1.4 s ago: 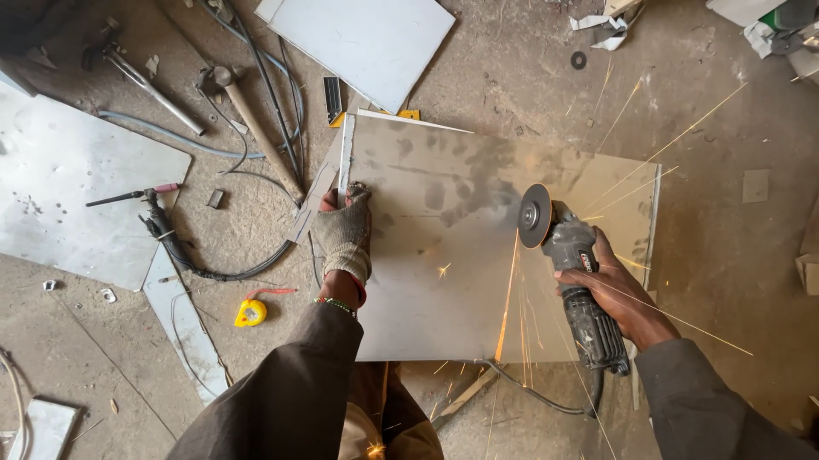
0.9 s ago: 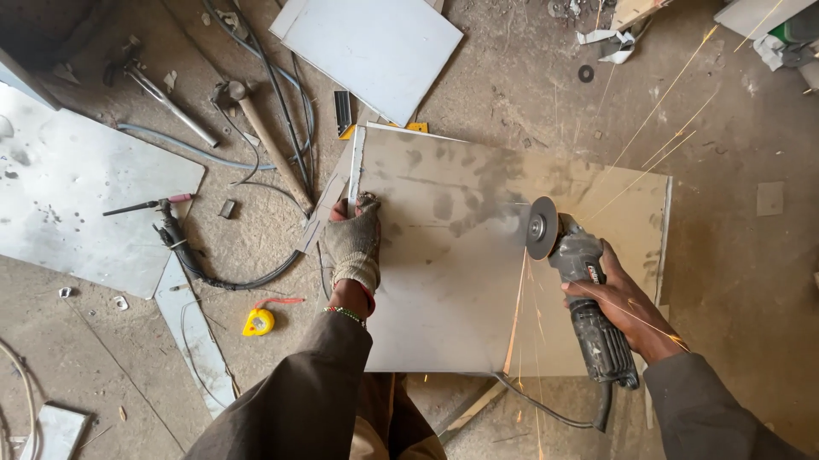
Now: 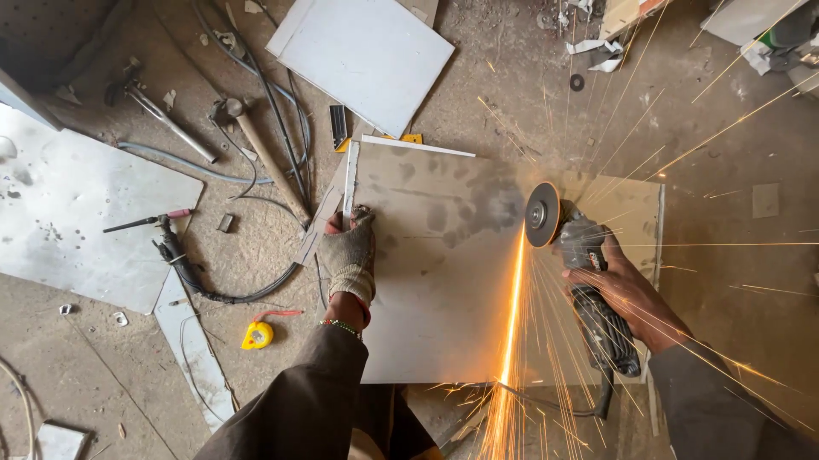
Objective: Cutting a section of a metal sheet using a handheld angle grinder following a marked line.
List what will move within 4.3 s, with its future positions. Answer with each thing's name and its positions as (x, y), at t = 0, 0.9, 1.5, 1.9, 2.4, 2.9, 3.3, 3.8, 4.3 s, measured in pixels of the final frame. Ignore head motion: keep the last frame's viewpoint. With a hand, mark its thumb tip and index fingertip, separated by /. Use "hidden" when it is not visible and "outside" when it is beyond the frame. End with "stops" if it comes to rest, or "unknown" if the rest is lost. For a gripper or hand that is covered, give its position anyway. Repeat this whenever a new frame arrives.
angle grinder: (590, 279) (584, 276) (586, 265) (575, 273) (578, 261) (576, 262) (576, 252) (578, 243) (575, 237)
right hand: (554, 275)/(592, 223) (560, 274)/(585, 225) (565, 262)/(581, 214) (554, 268)/(573, 221) (557, 254)/(580, 214) (554, 256)/(593, 208) (554, 247)/(583, 201) (553, 240)/(574, 193) (554, 235)/(580, 187)

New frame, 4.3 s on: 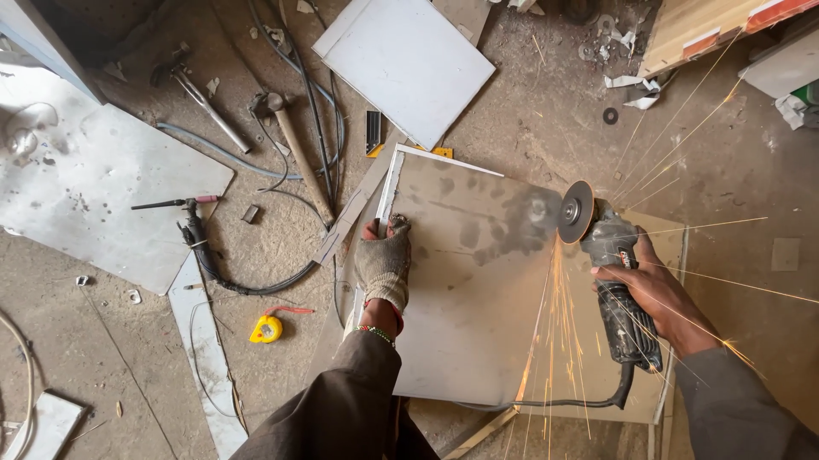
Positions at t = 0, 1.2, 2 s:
angle grinder: (616, 273) (635, 263) (627, 277)
right hand: (596, 269)/(624, 224) (610, 258)/(638, 208) (606, 273)/(620, 228)

